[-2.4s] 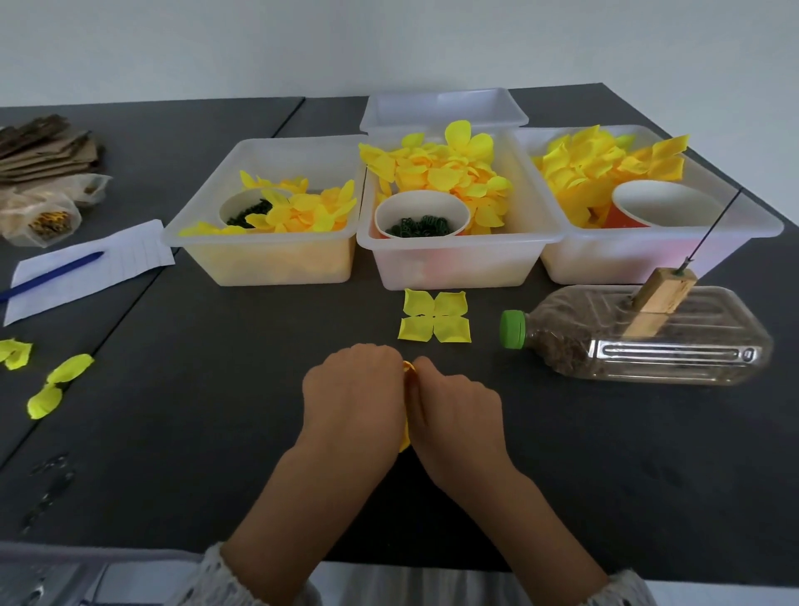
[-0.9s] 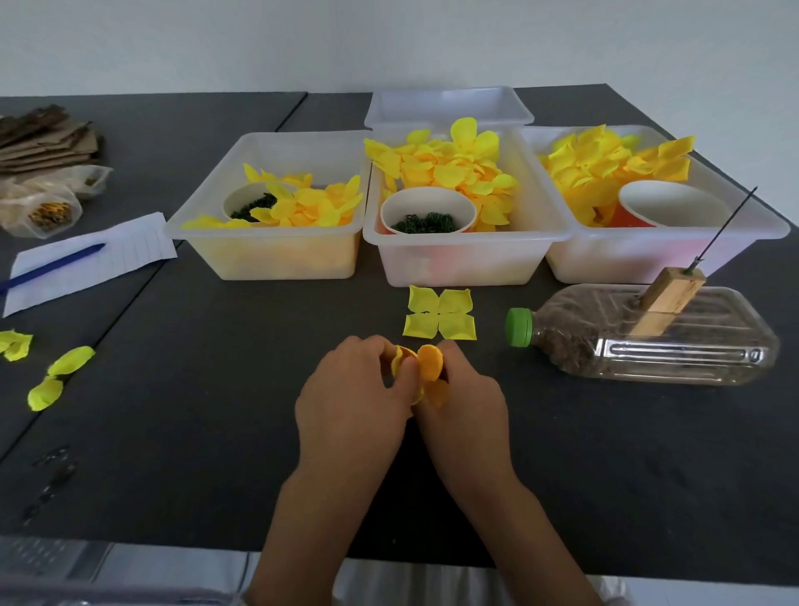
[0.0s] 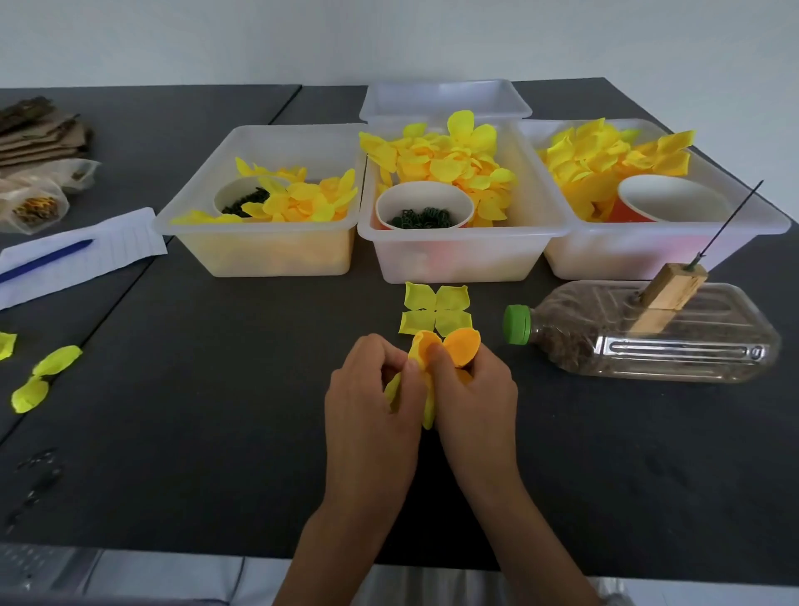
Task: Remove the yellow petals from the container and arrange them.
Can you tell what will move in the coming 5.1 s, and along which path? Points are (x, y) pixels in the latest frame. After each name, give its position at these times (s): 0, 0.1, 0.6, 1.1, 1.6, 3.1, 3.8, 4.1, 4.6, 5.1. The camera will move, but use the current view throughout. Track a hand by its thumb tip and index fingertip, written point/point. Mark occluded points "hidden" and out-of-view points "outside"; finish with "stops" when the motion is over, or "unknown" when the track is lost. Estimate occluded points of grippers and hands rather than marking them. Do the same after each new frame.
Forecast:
orange-yellow four-lobed petal piece: (447, 355) (448, 354) (423, 396) (413, 400) (434, 372) (432, 345) (381, 365) (407, 384) (443, 428) (461, 434)
yellow fabric petal piece: (407, 392) (408, 389) (399, 393) (393, 421) (393, 372) hidden hidden hidden hidden hidden
left hand: (414, 357)/(412, 379) (411, 359)/(411, 381) (405, 360)/(406, 374) (426, 349)/(403, 374) (410, 358)/(395, 377) (312, 133)/(293, 121) (360, 354)/(349, 332) (431, 386)/(419, 378) (479, 402)/(464, 393) (487, 406)/(479, 402)
right hand: (432, 340)/(436, 374) (431, 340)/(434, 373) (415, 370)/(407, 332) (418, 359)/(421, 387) (446, 336)/(448, 379) (421, 337)/(419, 358) (374, 378)/(367, 375) (417, 399)/(393, 401) (451, 409)/(427, 413) (468, 417)/(446, 419)

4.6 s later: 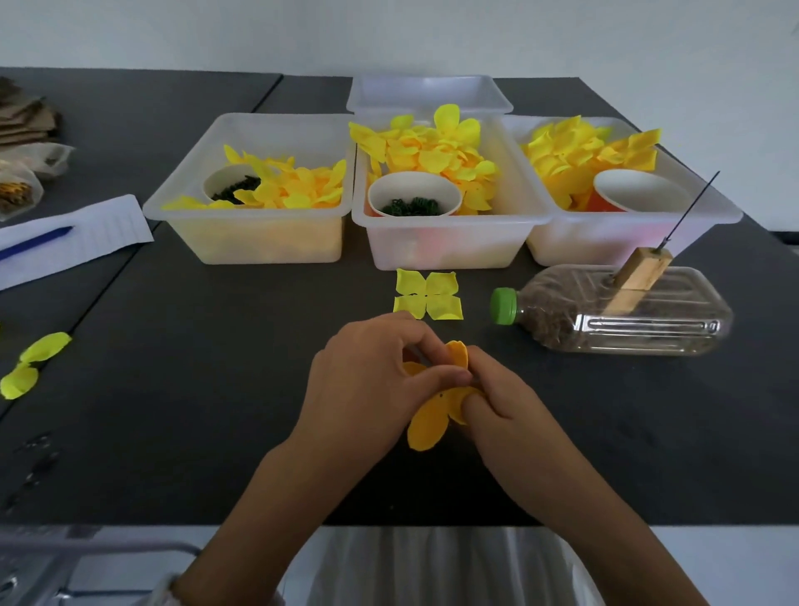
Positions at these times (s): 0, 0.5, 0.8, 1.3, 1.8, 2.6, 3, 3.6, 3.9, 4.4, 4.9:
orange-yellow four-lobed petal piece: (441, 397) (457, 403) (453, 403) (458, 388) (452, 398) (463, 387) (474, 413) (495, 394) (486, 391) (473, 424) (452, 443)
left hand: (475, 371)/(460, 365) (481, 376)/(473, 373) (479, 371)/(472, 371) (477, 382)/(471, 375) (473, 380)/(471, 381) (468, 369)/(457, 365) (487, 377)/(481, 377) (500, 392)/(488, 381) (483, 414)/(468, 381) (487, 395)/(477, 380) (461, 407)/(456, 418)
right hand: (447, 381)/(426, 384) (463, 388)/(443, 390) (457, 389)/(436, 387) (449, 389)/(435, 397) (446, 395)/(430, 397) (460, 383)/(439, 405) (484, 377)/(453, 400) (496, 372)/(473, 394) (484, 371)/(460, 392) (466, 388)/(450, 425) (457, 405)/(452, 447)

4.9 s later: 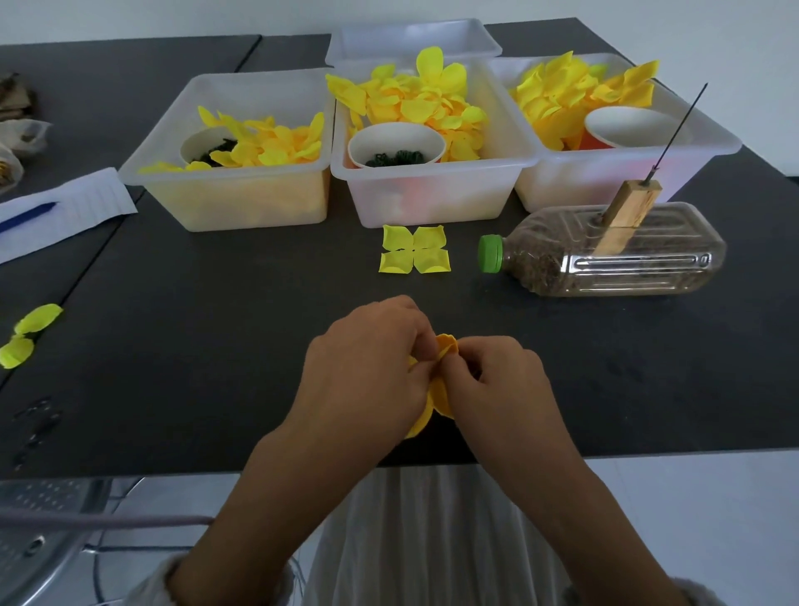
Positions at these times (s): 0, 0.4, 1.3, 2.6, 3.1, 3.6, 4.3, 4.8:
orange-yellow four-lobed petal piece: (436, 385) (443, 368) (441, 337) (439, 297) (451, 283) (453, 287) (450, 302) (408, 343)
torn yellow petal scrap: hidden hidden hidden (394, 281) (490, 297) (479, 263) (495, 316) (449, 361)
left hand: (444, 350)/(437, 359) (448, 342)/(444, 352) (429, 298)/(418, 302) (376, 277)/(394, 292) (447, 339)/(466, 298) (451, 344)/(481, 295) (452, 332)/(402, 285) (404, 317)/(417, 331)
right hand: (441, 349)/(437, 389) (444, 329)/(434, 373) (444, 307)/(442, 347) (458, 281)/(449, 303) (453, 297)/(426, 284) (459, 284)/(425, 285) (451, 299)/(413, 292) (418, 335)/(418, 324)

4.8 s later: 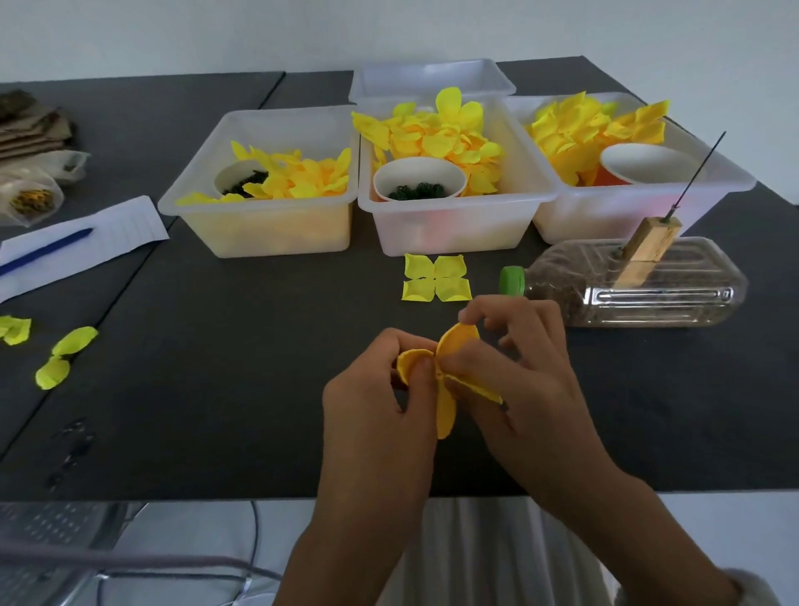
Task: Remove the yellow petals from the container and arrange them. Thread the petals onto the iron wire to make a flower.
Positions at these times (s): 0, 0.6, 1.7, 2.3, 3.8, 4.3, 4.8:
orange-yellow four-lobed petal piece: (439, 374) (449, 378) (408, 375) (403, 380) (301, 183) (292, 167) (282, 171)
torn yellow petal scrap: (481, 392) (503, 353) (441, 377) hidden hidden hidden hidden
left hand: (437, 349)/(449, 363) (440, 352)/(458, 354) (399, 372)/(411, 354) (401, 337)/(413, 367) (289, 175)/(295, 186) (281, 151)/(266, 155) (396, 143)/(414, 138)
right hand: (449, 366)/(448, 355) (466, 337)/(472, 354) (389, 367)/(405, 351) (417, 399)/(415, 386) unknown

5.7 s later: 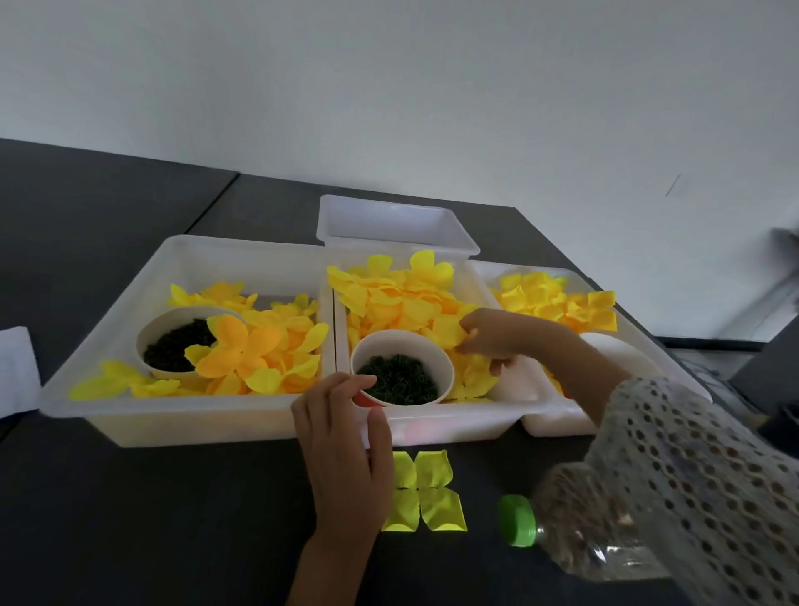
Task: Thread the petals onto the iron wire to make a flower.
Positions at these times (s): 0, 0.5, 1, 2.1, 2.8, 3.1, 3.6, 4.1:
right hand: (457, 345)/(466, 343) (484, 364)/(463, 335) (376, 305)/(392, 283) (408, 358)/(421, 345) (361, 276)/(377, 284) (376, 332)/(387, 332) (380, 346)/(367, 331) (387, 317)/(366, 309)

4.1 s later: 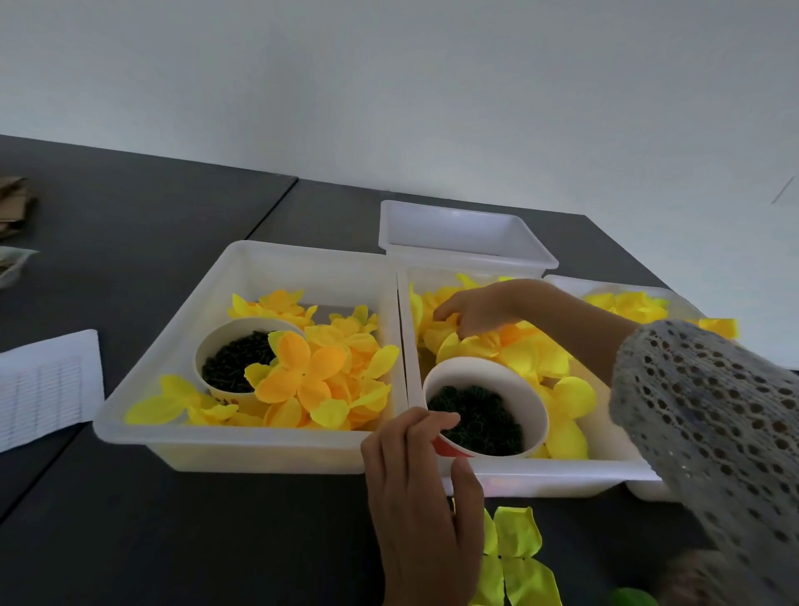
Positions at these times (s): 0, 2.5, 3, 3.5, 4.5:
bunch of square yellow petals: hidden hidden hidden (650, 356) (697, 343)
right hand: (456, 338)/(430, 326) (645, 436)/(603, 401) (655, 363)/(640, 363) (666, 333)/(669, 308) (687, 321)/(728, 333)

